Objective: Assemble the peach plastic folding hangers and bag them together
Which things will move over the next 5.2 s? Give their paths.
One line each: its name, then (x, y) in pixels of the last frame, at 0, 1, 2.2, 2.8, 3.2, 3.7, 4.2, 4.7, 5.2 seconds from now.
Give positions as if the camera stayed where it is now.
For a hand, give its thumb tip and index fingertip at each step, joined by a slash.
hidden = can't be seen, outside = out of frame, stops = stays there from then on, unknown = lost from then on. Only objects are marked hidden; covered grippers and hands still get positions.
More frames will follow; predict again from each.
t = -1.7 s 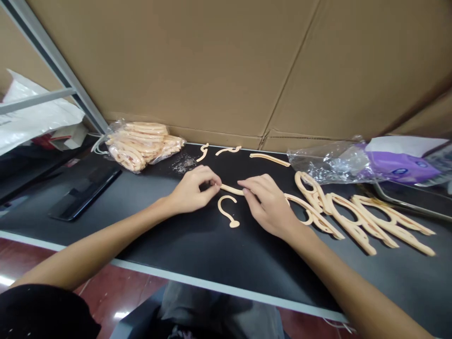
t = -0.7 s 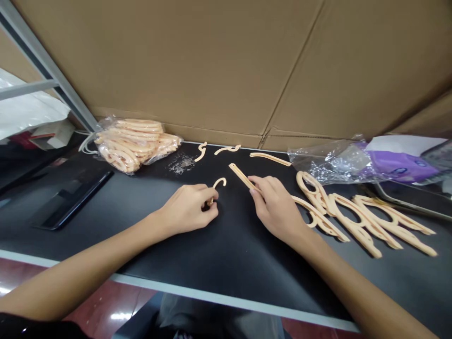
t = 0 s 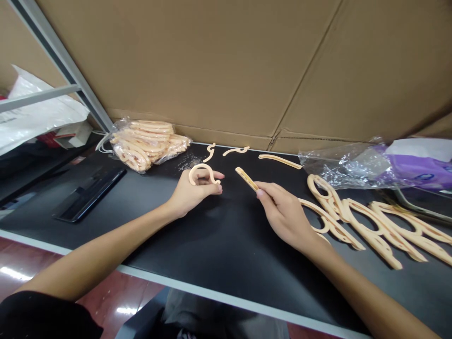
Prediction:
peach hanger hook: (204, 169) (211, 174) (215, 169) (215, 171) (224, 176) (235, 172) (226, 172) (220, 166) (227, 192)
peach hanger arm: (253, 186) (242, 197) (247, 194) (263, 202) (272, 190) (266, 189) (263, 191) (257, 202) (272, 241)
left hand: (225, 188)/(222, 179) (225, 191)/(229, 187) (231, 190)/(231, 185) (230, 193)/(232, 187) (232, 204)/(235, 197) (234, 199)/(235, 190) (231, 193)/(230, 188) (231, 190)/(228, 187) (239, 210)/(240, 211)
right hand: (260, 191)/(249, 187) (248, 201)/(242, 194) (253, 197)/(243, 195) (257, 186)/(248, 195) (273, 177)/(274, 187) (267, 184)/(267, 186) (259, 190)/(260, 194) (257, 197)/(246, 198) (241, 210)/(232, 217)

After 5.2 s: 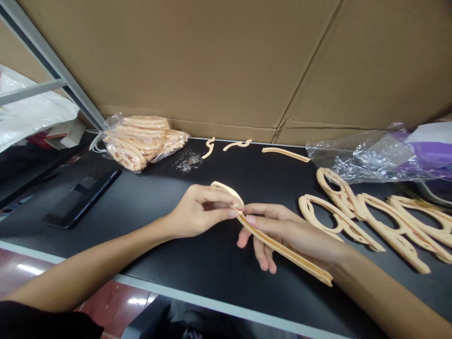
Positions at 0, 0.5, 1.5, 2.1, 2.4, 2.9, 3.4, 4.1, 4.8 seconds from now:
peach hanger hook: (229, 192) (223, 202) (232, 198) (235, 205) (233, 211) (242, 190) (231, 160) (223, 159) (234, 176)
peach hanger arm: (281, 249) (255, 223) (247, 219) (246, 223) (248, 225) (278, 248) (243, 219) (194, 186) (201, 195)
peach hanger arm: (286, 153) (286, 153) (286, 153) (286, 153) (286, 153) (286, 153) (286, 153) (273, 154) (267, 227)
left hand: (242, 213)/(243, 214) (237, 213)/(248, 210) (228, 210)/(243, 216) (227, 213)/(243, 220) (225, 214)/(242, 221) (238, 215)/(237, 217) (226, 183)/(233, 187) (225, 189)/(219, 199) (229, 199)/(232, 200)
right hand: (244, 213)/(235, 220) (249, 214)/(256, 236) (249, 218)/(250, 235) (248, 217)/(252, 238) (246, 218)/(254, 240) (246, 215)/(263, 237) (249, 231)/(239, 221) (271, 152)/(270, 155) (243, 201)/(239, 207)

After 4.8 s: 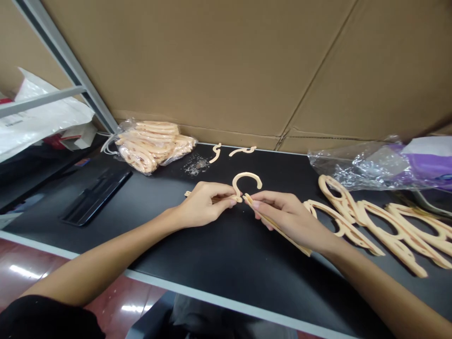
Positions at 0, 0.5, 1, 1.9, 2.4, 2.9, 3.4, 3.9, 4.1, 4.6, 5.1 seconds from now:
peach hanger hook: (242, 180) (243, 182) (244, 183) (243, 189) (247, 199) (249, 205) (255, 207) (258, 215) (257, 212) (251, 218) (253, 215)
peach hanger arm: (210, 197) (216, 200) (216, 202) (219, 203) (216, 207) (219, 212) (219, 218) (209, 208) (208, 209) (221, 215) (220, 219)
peach hanger arm: (275, 227) (277, 231) (281, 235) (272, 228) (269, 228) (275, 233) (280, 245) (287, 251) (287, 250) (270, 239) (278, 241)
left hand: (237, 201)/(239, 203) (240, 205)/(242, 204) (239, 205)/(242, 204) (241, 211)/(243, 213) (241, 216)/(246, 222) (244, 223)/(249, 232) (246, 229)/(249, 238) (245, 231)/(253, 240) (245, 230)/(251, 238) (245, 231)/(250, 231) (246, 233)/(249, 237)
right hand: (251, 204)/(246, 209) (253, 211)/(261, 229) (254, 212)/(263, 231) (255, 216)/(266, 237) (254, 220)/(266, 241) (256, 226)/(278, 245) (255, 236)/(279, 252) (254, 240)/(280, 254) (252, 236)/(279, 252) (257, 235)/(268, 252) (256, 234)/(268, 255)

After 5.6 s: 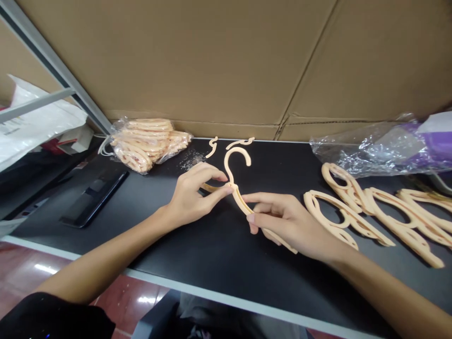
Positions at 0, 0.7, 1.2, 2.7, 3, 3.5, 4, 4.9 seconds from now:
peach hanger hook: (232, 159) (227, 163) (220, 160) (222, 176) (221, 176) (220, 178) (210, 179) (179, 185)
peach hanger arm: (208, 187) (195, 232) (195, 208) hidden hidden (189, 206) (175, 203) (161, 196)
peach hanger arm: (260, 224) (260, 195) (247, 197) (252, 206) (251, 205) (258, 205) (242, 218) (233, 210)
peach notched hanger end piece: (241, 142) (241, 142) (241, 142) (244, 157) (258, 159) (280, 190) (268, 196) (256, 213)
left hand: (232, 188)/(227, 184) (244, 201)/(242, 193) (228, 184)/(227, 187) (226, 192)/(217, 191) (224, 190)/(215, 190) (249, 232)/(259, 210) (242, 219)/(243, 219) (235, 210)/(236, 214)
right hand: (246, 216)/(233, 199) (236, 224)/(225, 218) (254, 201)/(246, 200) (249, 161)/(242, 158) (260, 165)/(254, 154) (270, 201)/(264, 187) (267, 197)/(279, 216) (259, 214)/(264, 227)

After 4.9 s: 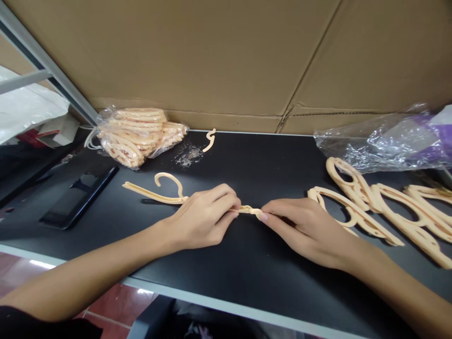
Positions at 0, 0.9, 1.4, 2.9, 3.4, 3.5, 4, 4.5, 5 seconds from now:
peach hanger hook: (173, 182) (177, 182) (173, 190) (185, 173) (181, 174) (179, 177) (181, 176) (196, 168) (199, 171)
peach hanger arm: (153, 195) (156, 191) (163, 192) (158, 198) (157, 196) (157, 194) (156, 195) (165, 191) (168, 186)
peach hanger arm: (233, 209) (233, 214) (232, 217) (229, 215) (230, 214) (231, 214) (230, 216) (232, 206) (236, 200)
peach notched hanger end piece: (258, 213) (256, 217) (256, 223) (252, 220) (253, 219) (254, 218) (253, 222) (267, 212) (269, 208)
left hand: (235, 210)/(236, 213) (241, 215)/(238, 222) (235, 218)/(238, 227) (238, 217)/(239, 225) (240, 217)/(249, 212) (241, 217)/(246, 217) (239, 218)/(239, 225) (236, 209)/(246, 209) (231, 203)/(244, 200)
right hand: (261, 213)/(266, 227) (262, 217)/(276, 234) (262, 227)/(267, 236) (265, 221)/(274, 238) (266, 221)/(274, 237) (267, 221)/(274, 237) (262, 222)/(272, 238) (257, 212)/(258, 209) (260, 209)/(259, 208)

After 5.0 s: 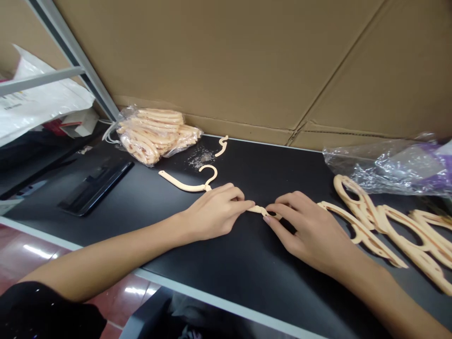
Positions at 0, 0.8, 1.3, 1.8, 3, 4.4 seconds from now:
peach hanger hook: (212, 173) (224, 160) stops
peach hanger arm: (181, 185) (208, 178) (197, 181) stops
peach hanger arm: (245, 205) (249, 184) stops
peach notched hanger end piece: (278, 216) (290, 196) (301, 195) stops
peach notched hanger end piece: (222, 146) (222, 146) (222, 146) (222, 146) (223, 139) (160, 191)
left hand: (241, 208)/(253, 206) (215, 180)/(210, 173) (218, 247)/(228, 217) (215, 253)/(222, 217) (228, 140)/(219, 143) (173, 185)/(177, 182)
right hand: (268, 216)/(267, 215) (279, 196)/(279, 192) (238, 251)/(236, 213) (239, 247)/(246, 208) (236, 266)/(245, 212) (186, 188)/(187, 189)

